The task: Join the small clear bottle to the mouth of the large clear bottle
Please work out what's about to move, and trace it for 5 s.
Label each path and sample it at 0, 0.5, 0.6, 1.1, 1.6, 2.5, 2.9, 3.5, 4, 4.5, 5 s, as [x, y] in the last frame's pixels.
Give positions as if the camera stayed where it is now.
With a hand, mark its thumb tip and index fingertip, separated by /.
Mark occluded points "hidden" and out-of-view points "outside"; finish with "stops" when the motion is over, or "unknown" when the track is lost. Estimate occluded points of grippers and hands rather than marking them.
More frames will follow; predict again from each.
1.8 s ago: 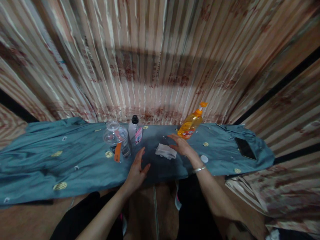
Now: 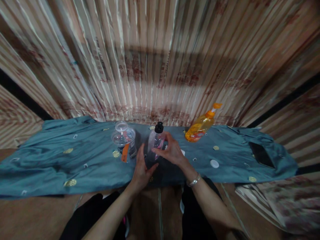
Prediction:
small clear bottle with pink label: [156, 142] [159, 149] [159, 150] [160, 152] [159, 151] [159, 151] [159, 151] [159, 151] [159, 150] [161, 148] [160, 147]
black bottle cap: [159, 127] [166, 135] [167, 136] [170, 137] [169, 134] [168, 134] [168, 134] [169, 134] [170, 134] [178, 129] [199, 145]
left hand: [156, 162]/[144, 145] [159, 158]/[155, 146] [159, 159]/[155, 147] [161, 162]/[159, 149] [161, 160]/[158, 148] [160, 159]/[157, 149] [160, 160]/[157, 149] [160, 159]/[157, 148] [160, 159]/[157, 149] [158, 158]/[156, 148] [159, 158]/[155, 146]
right hand: [152, 149]/[158, 135] [158, 141]/[160, 131] [157, 139]/[159, 134] [161, 142]/[158, 137] [166, 139]/[165, 133] [165, 140]/[165, 132] [165, 139]/[164, 134] [164, 140]/[165, 129] [165, 139]/[167, 130] [175, 133]/[172, 126] [194, 147]/[196, 146]

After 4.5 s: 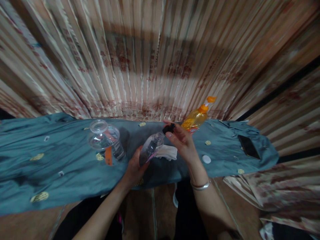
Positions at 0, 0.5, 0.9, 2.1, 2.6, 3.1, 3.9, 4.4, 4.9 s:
small clear bottle with pink label: [151, 148] [151, 147] [152, 148] [162, 141] [171, 137] stops
large clear bottle with orange stripe: [106, 141] [106, 141] [106, 141] [106, 141] [106, 141] [109, 144] [130, 140] [135, 136] [138, 143]
black bottle cap: [169, 129] [191, 142] [194, 153] stops
left hand: [149, 159]/[146, 147] [149, 159]/[145, 145] [150, 160]/[146, 147] [149, 167]/[139, 148] [107, 167]/[88, 157] [126, 157]/[107, 150] [136, 162]/[120, 150] [133, 159]/[120, 144] [122, 152]/[120, 142]
right hand: [165, 133]/[162, 124] [186, 144]/[189, 142] [190, 154]/[192, 152] [155, 160]/[157, 151] [164, 150]/[168, 144] [165, 153]/[168, 145] unknown

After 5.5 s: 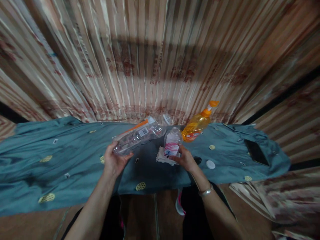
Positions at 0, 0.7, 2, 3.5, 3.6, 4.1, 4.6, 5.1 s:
large clear bottle with orange stripe: [141, 136] [145, 141] [138, 138] [131, 138] stops
left hand: [122, 140]/[124, 136] [129, 152]/[129, 141] [123, 146]/[117, 136] [114, 145]/[109, 136] [113, 145]/[109, 137] [114, 143]/[109, 134] [114, 144]/[110, 135] [112, 146]/[108, 133]

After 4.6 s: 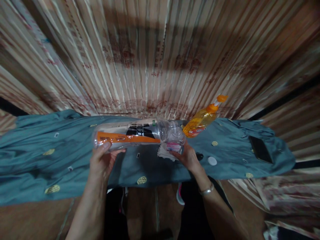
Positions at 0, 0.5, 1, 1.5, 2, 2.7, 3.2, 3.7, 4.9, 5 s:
large clear bottle with orange stripe: [130, 135] [129, 136] [133, 137] [139, 135] [140, 135] [137, 136] [131, 131] [125, 135] [131, 134] [131, 135]
left hand: [113, 141]/[109, 132] [111, 144]/[106, 130] [116, 144]/[109, 134] [121, 145]/[114, 134] [123, 143]/[119, 138] [119, 144]/[115, 139] [111, 138]/[108, 130] [107, 145]/[101, 134] [115, 142]/[113, 134] [115, 142]/[114, 135]

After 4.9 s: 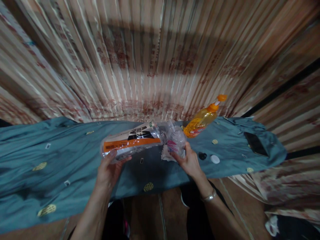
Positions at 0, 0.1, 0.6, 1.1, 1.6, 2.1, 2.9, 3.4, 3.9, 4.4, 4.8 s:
large clear bottle with orange stripe: [134, 139] [135, 140] [136, 140] [133, 140] [139, 143] [144, 141] [146, 138] [144, 139] [146, 140] [146, 141] [143, 142]
left hand: [119, 149]/[115, 140] [119, 149]/[116, 141] [119, 151]/[113, 142] [117, 150]/[112, 142] [122, 150]/[119, 144] [130, 156]/[126, 144] [131, 151]/[138, 146] [127, 150]/[134, 145] [131, 152]/[132, 141] [130, 151]/[132, 142] [128, 150]/[130, 143]
right hand: [172, 152]/[178, 144] [174, 151]/[179, 145] [174, 151]/[179, 145] [173, 150]/[179, 145] [173, 150]/[179, 145] [173, 150]/[179, 140] [173, 147]/[181, 134] [176, 149]/[181, 135] [178, 151]/[183, 137] stops

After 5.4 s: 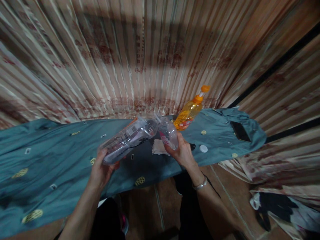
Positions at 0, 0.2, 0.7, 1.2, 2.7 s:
large clear bottle with orange stripe: [129, 139] [128, 139] [127, 139] [122, 137] [122, 135]
left hand: [113, 149]/[112, 141] [114, 151]/[110, 139] [113, 154]/[108, 139] [105, 149]/[103, 136] [108, 145]/[95, 134]

